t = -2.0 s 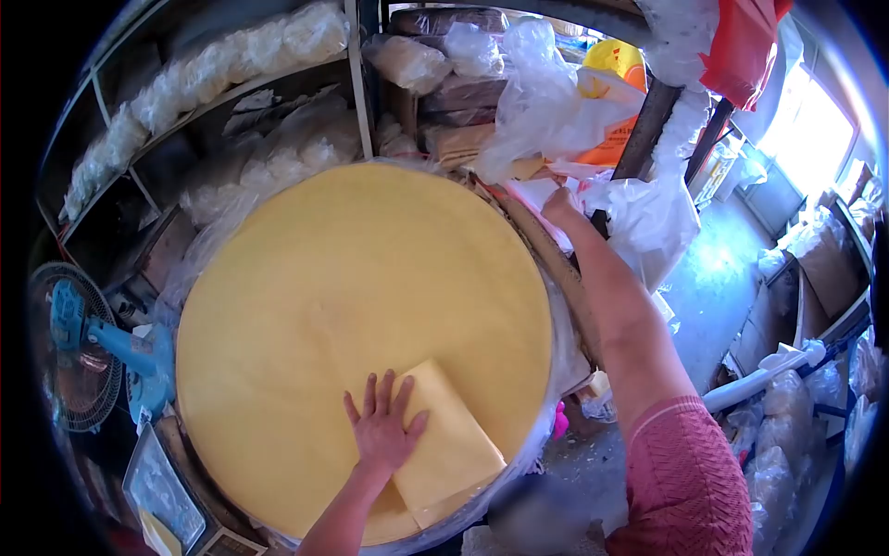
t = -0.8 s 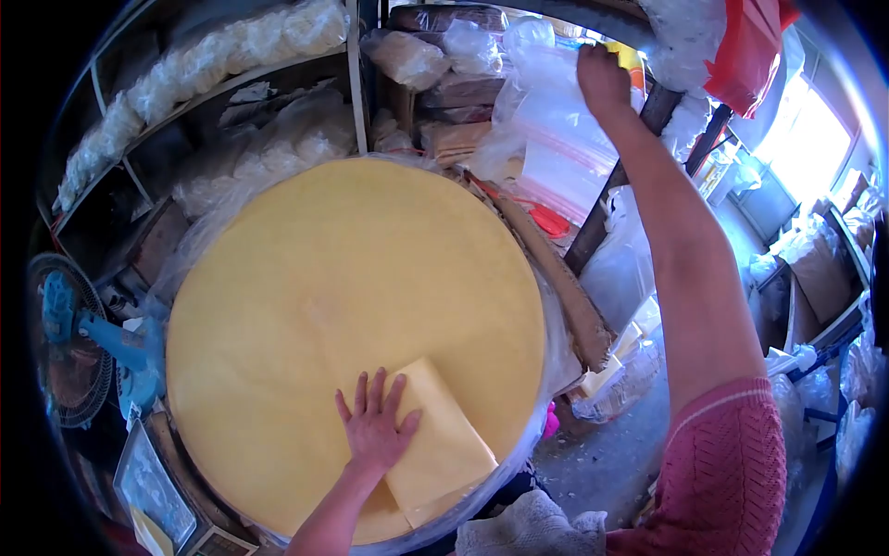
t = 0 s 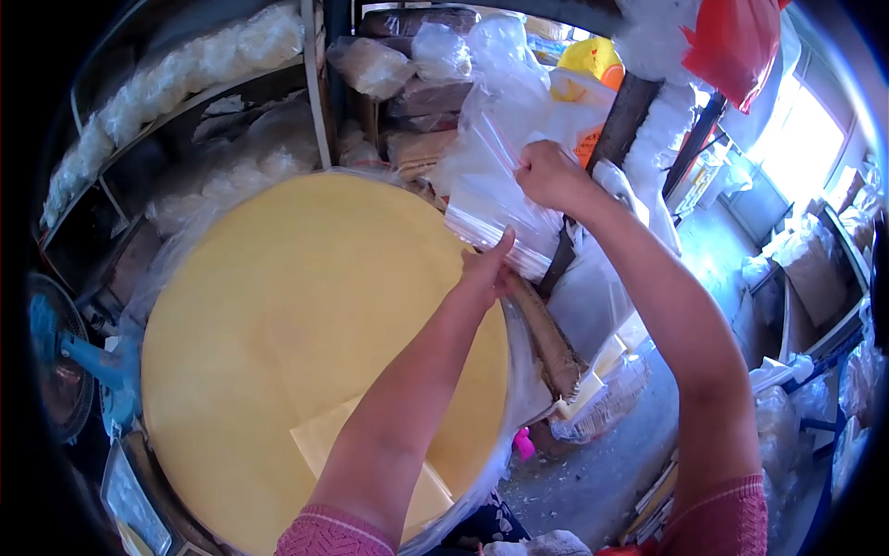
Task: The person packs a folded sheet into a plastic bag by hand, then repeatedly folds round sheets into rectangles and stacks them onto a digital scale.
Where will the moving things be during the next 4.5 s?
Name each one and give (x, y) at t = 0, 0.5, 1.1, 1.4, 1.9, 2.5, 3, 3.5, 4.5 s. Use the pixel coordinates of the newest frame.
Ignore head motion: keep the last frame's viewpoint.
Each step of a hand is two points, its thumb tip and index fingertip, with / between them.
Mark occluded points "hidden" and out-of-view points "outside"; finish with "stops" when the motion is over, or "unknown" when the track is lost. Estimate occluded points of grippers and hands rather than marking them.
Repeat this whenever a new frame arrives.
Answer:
clear plastic zip bag: (497, 222) (508, 221) (428, 179) (261, 240) (187, 414) (288, 555) outside outside (350, 554)
bundle of clear zip bags: (503, 195) (521, 182) (506, 220) (517, 226) stops
left hand: (509, 231)/(491, 248) (496, 248)/(485, 244) (427, 203)/(433, 207) (233, 260)/(237, 264) (196, 429)/(196, 431) outside outside outside outside
right hand: (526, 174)/(526, 172) (536, 56)/(540, 48) (459, 172)/(469, 174) (539, 71)/(537, 50) (361, 302)/(364, 286) (355, 548)/(364, 546) outside outside outside/(322, 530)

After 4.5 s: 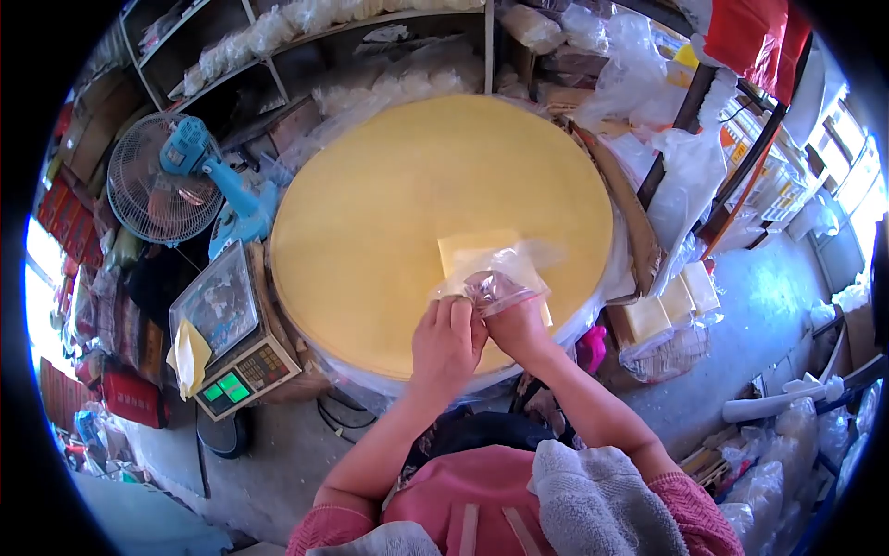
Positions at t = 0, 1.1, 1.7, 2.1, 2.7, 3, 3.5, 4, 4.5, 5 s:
folded stack of yellow sheets: (486, 259) (486, 259) (487, 284) (504, 329) (475, 337) (471, 336) (445, 344) (456, 348) (449, 331) (466, 318)
clear plastic zip bag: (497, 275) (387, 291) (369, 251) (386, 276) (377, 271) (392, 256) (366, 255) (373, 252) (413, 241) (447, 234)
left hand: (473, 315)/(473, 310) (387, 322)/(384, 316) (390, 293)/(388, 289) (417, 305)/(417, 306) (419, 294)/(410, 278) (426, 301)/(418, 283) (393, 281)/(395, 276) (424, 306)/(428, 298) (394, 318)/(391, 314) (406, 316)/(405, 304)
right hand: (474, 306)/(478, 260) (482, 286)/(482, 276) (497, 266)/(507, 264) (531, 311)/(516, 294) (490, 319)/(491, 300) (479, 314)/(481, 295) (446, 319)/(429, 286) (450, 301)/(444, 279) (453, 294)/(460, 285) (485, 283)/(485, 276)

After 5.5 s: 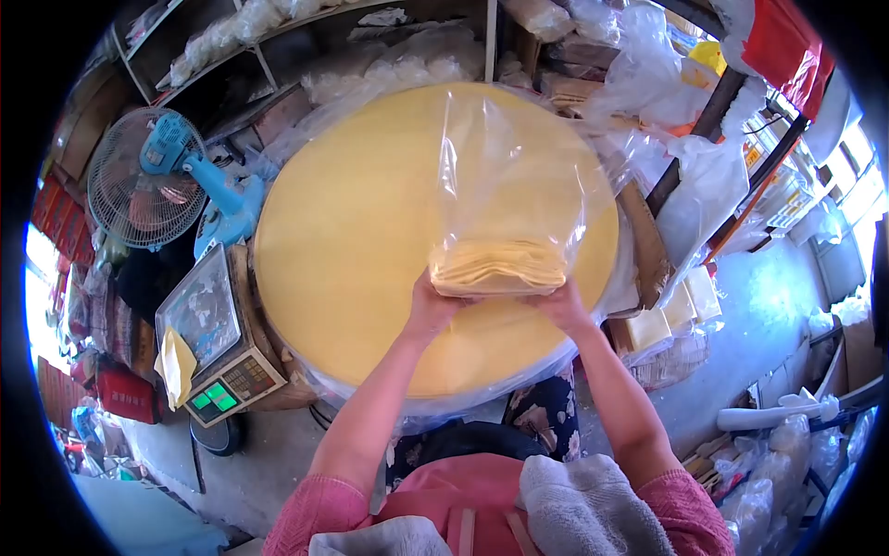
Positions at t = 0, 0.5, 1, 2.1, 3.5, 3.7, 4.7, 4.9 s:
folded stack of yellow sheets: (497, 270) (495, 273) (499, 273) (496, 280) (490, 236) (491, 314) (507, 356) (509, 360)
clear plastic zip bag: (507, 195) (502, 197) (506, 195) (497, 276) (491, 228) (491, 293) (508, 348) (510, 352)
left hand: (482, 296)/(468, 260) (475, 313)/(470, 289) (472, 309)/(459, 266) (465, 309)/(461, 296) (409, 191)/(399, 202) (405, 237)/(403, 233) (427, 344)/(425, 344) (439, 345)/(440, 302)
right hand: (518, 299)/(518, 269) (515, 310)/(522, 279) (531, 286)/(540, 255) (524, 307)/(528, 283) (566, 173)/(573, 185) (572, 217)/(582, 226) (606, 327)/(598, 337) (611, 326)/(607, 336)

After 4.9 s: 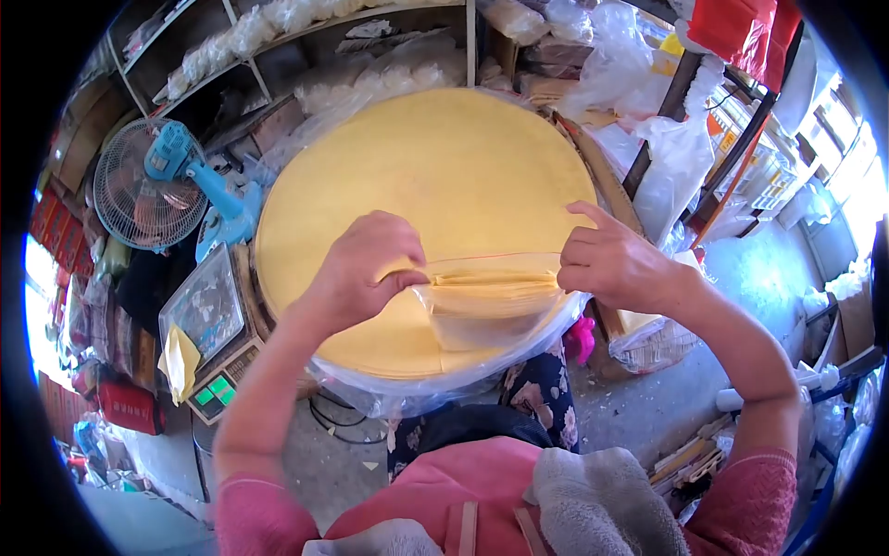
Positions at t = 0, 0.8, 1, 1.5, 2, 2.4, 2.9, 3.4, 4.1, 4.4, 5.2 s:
folded stack of yellow sheets: (490, 306) (497, 303) (496, 302) (504, 308) (505, 315) (502, 316) (492, 313) (477, 310) (472, 312) (467, 317) (471, 296)
clear plastic zip bag: (490, 299) (503, 298) (497, 298) (513, 304) (512, 311) (511, 312) (500, 308) (477, 305) (468, 307) (462, 312) (465, 293)
left hand: (427, 296)/(426, 255) (467, 313)/(456, 281) (462, 312)/(455, 278) (452, 318)/(453, 287) (446, 317)/(448, 288) (456, 313)/(452, 287) (458, 314)/(453, 287) (460, 310)/(454, 282) (461, 311)/(452, 281) (461, 312)/(450, 281) (448, 283)/(415, 248)
right hand: (582, 275)/(578, 282) (578, 283)/(582, 277) (579, 279)/(584, 275) (558, 292)/(565, 282) (543, 290)/(553, 286) (544, 291)/(555, 287) (527, 292)/(533, 284) (505, 286)/(510, 280) (477, 288)/(485, 281) (466, 291)/(474, 283) (455, 247)/(469, 246)

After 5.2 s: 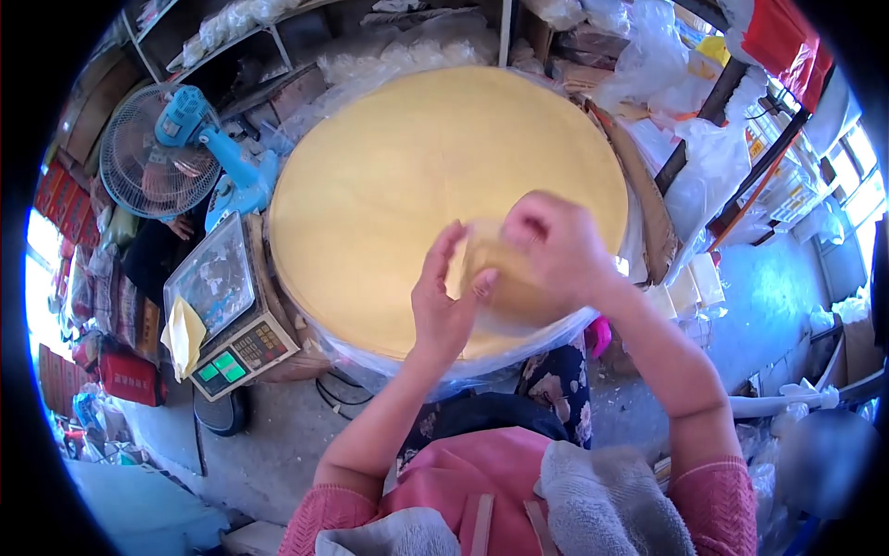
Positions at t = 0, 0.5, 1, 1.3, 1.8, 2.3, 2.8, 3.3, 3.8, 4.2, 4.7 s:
folded stack of yellow sheets: (514, 285) (510, 281) (510, 279) (512, 277) (511, 277) (529, 272) (647, 324) (698, 298) (685, 285) stops
clear plastic zip bag: (514, 282) (518, 281) (518, 280) (516, 276) (514, 277) (533, 273) (648, 325) (699, 300) (686, 287) stops
left hand: (491, 270)/(457, 228) (558, 305)/(556, 266) (559, 304)/(555, 265) (467, 275)/(436, 245) (476, 298)/(458, 257) (468, 271)/(456, 256) (610, 307)/(618, 269) (588, 289)/(589, 261) (590, 292)/(582, 265) (587, 289)/(591, 262) (531, 381)/(541, 372)
right hand: (504, 231)/(518, 232) (572, 244)/(575, 253) (576, 237)/(576, 243) (567, 236)/(579, 222) (554, 261)/(558, 244) (590, 283)/(587, 280) (688, 343)/(675, 330) (714, 316)/(709, 316) (683, 306)/(697, 301) (699, 284)/(700, 278) (498, 344)/(492, 322)

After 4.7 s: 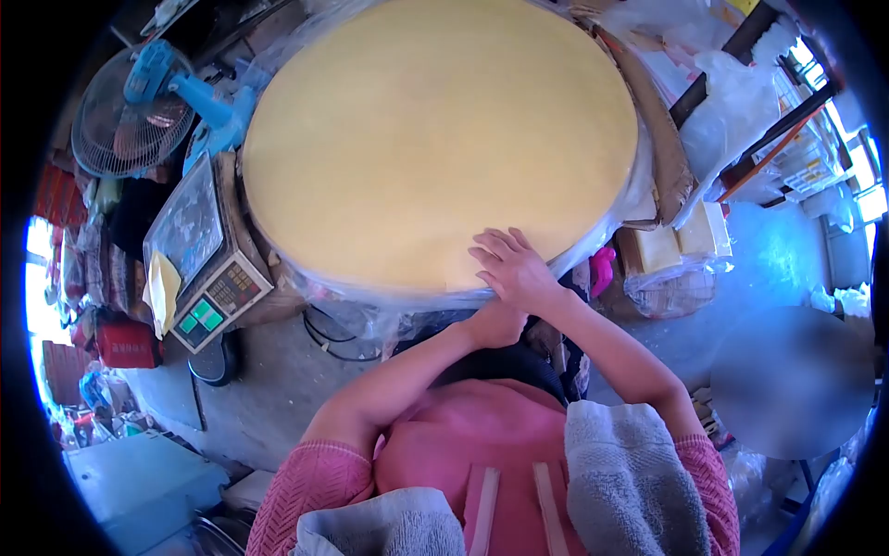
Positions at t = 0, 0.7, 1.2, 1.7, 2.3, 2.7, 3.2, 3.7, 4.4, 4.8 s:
large thin yellow sheet: (521, 160) (520, 157) (530, 93) (562, 109) (470, 151) (456, 138) (460, 128) (461, 120) (452, 114) (449, 114)
left hand: (522, 320)/(534, 310) (460, 282)/(479, 262) (482, 256)/(486, 223) (418, 72)/(457, 74) (315, 149)/(313, 160) (382, 117)/(368, 99) (396, 128)/(391, 101) (373, 121)/(364, 94) (443, 169)/(445, 136) (438, 82)/(429, 56)
right hand: (484, 277)/(478, 252) (495, 223)/(505, 219) (582, 68)/(591, 63) (628, 233)/(617, 208) (634, 251)/(628, 245) (646, 224)/(644, 224) (487, 203)/(483, 166) (557, 102)/(564, 86) (503, 128)/(500, 121) (496, 137)/(497, 126)

